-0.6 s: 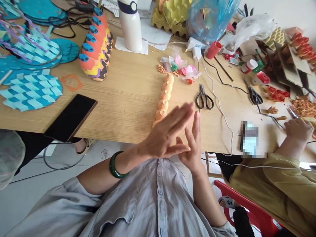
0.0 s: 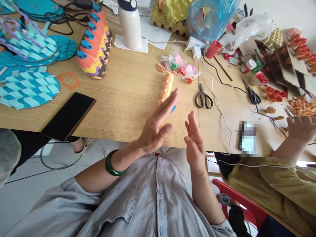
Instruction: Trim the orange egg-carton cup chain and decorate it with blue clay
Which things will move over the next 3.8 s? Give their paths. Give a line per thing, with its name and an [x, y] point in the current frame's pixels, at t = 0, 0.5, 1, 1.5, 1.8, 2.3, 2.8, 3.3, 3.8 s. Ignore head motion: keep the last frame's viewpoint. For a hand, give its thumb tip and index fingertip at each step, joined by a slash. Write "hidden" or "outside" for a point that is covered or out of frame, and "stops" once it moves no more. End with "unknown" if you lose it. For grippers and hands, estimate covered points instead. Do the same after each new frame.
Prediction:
blue clay lump: [173, 109] [176, 113] [176, 111] [177, 110] [175, 110] [173, 112] [171, 113] [175, 114] [179, 115]
left hand: [174, 134]/[186, 96] [175, 134]/[187, 99] [193, 150]/[206, 113] [174, 128]/[187, 96] [187, 146]/[196, 109] [186, 151]/[196, 112] [166, 122]/[178, 98] [193, 165]/[203, 123] [181, 138]/[189, 104]
right hand: [185, 136]/[191, 116] [213, 130]/[193, 118] [200, 131]/[187, 124] [204, 127]/[193, 128] [203, 128]/[193, 126] [205, 128]/[187, 127] [199, 124]/[198, 128] [199, 125]/[197, 128] [199, 124]/[202, 135]

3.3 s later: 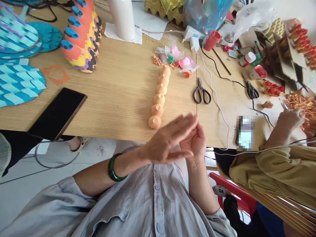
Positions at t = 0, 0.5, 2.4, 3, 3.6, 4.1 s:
blue clay lump: [171, 109] [175, 110] hidden hidden hidden [175, 115]
left hand: [191, 162]/[201, 119] [177, 135]/[186, 98] unknown
right hand: [197, 120]/[194, 124] [197, 120]/[199, 130] [226, 129]/[211, 106] [220, 128]/[209, 107] [221, 121]/[195, 108] [216, 121]/[189, 107]

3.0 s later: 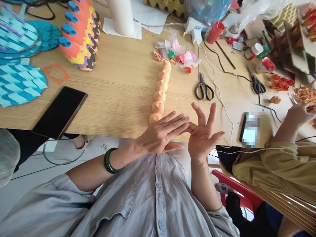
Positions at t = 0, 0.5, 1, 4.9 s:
left hand: [181, 150]/[192, 119] [173, 138]/[180, 104] [157, 111]/[185, 97] [171, 89]/[180, 82]
right hand: [223, 124]/[212, 102] [224, 117]/[197, 104] [219, 117]/[190, 103] unknown

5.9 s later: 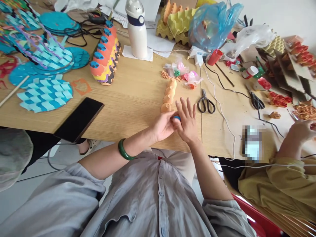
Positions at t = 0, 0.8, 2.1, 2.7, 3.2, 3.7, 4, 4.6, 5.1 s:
blue clay lump: [177, 118] hidden [188, 98] [148, 114] [139, 110] [128, 104] [118, 99] [136, 132] [147, 128]
orange egg-carton cup chain: [168, 101] [168, 101] [168, 101] [168, 101] [161, 91] [135, 45] [141, 64] [159, 111] [168, 105]
left hand: [176, 110]/[183, 109] [192, 113]/[197, 106] [164, 111]/[167, 102] [157, 106]/[160, 102] [156, 114]/[152, 105] [125, 72]/[120, 80] [127, 81]/[124, 91] [154, 128]/[148, 117] [160, 119]/[161, 119]
right hand: [171, 120]/[172, 101] [197, 119]/[171, 101] [185, 94]/[184, 93] [181, 111]/[175, 100] [164, 153]/[154, 136] [143, 127]/[134, 113] [156, 103]/[149, 92] [187, 74]/[180, 78] [181, 87]/[180, 91]

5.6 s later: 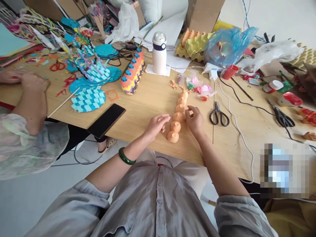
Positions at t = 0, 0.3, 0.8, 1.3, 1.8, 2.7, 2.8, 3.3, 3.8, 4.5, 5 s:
blue clay lump: [163, 121] [165, 114] [168, 104] [172, 106] [182, 105] stops
left hand: [172, 116]/[171, 115] [183, 115]/[180, 109] [173, 96]/[175, 97] [175, 105]/[179, 99] [181, 102]/[187, 100] [182, 103]/[184, 101] [182, 102]/[183, 102] stops
right hand: [186, 110]/[186, 107] [184, 108]/[185, 105] [191, 105]/[187, 103] [189, 106]/[185, 102] [180, 108]/[181, 101] [182, 110]/[185, 100] [181, 110]/[184, 99] [181, 111]/[185, 100] [181, 111]/[184, 103] stops

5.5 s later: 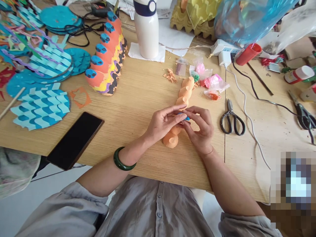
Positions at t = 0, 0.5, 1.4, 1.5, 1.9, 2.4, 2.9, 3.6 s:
blue clay lump: [186, 118] [202, 110] [185, 114] [186, 115] [183, 116] [179, 116] stops
left hand: [186, 114]/[187, 105] [168, 100]/[174, 89] [185, 112]/[190, 109] [184, 112]/[190, 111] [189, 117]/[186, 115] [187, 114]/[185, 110] [187, 116]/[187, 111] [188, 118]/[187, 111]
right hand: [183, 121]/[185, 110] [195, 115]/[197, 106] [192, 119]/[196, 103] [189, 119]/[190, 110] [184, 123]/[186, 115] [183, 122]/[183, 116] [183, 122]/[185, 113] [182, 122]/[183, 119]

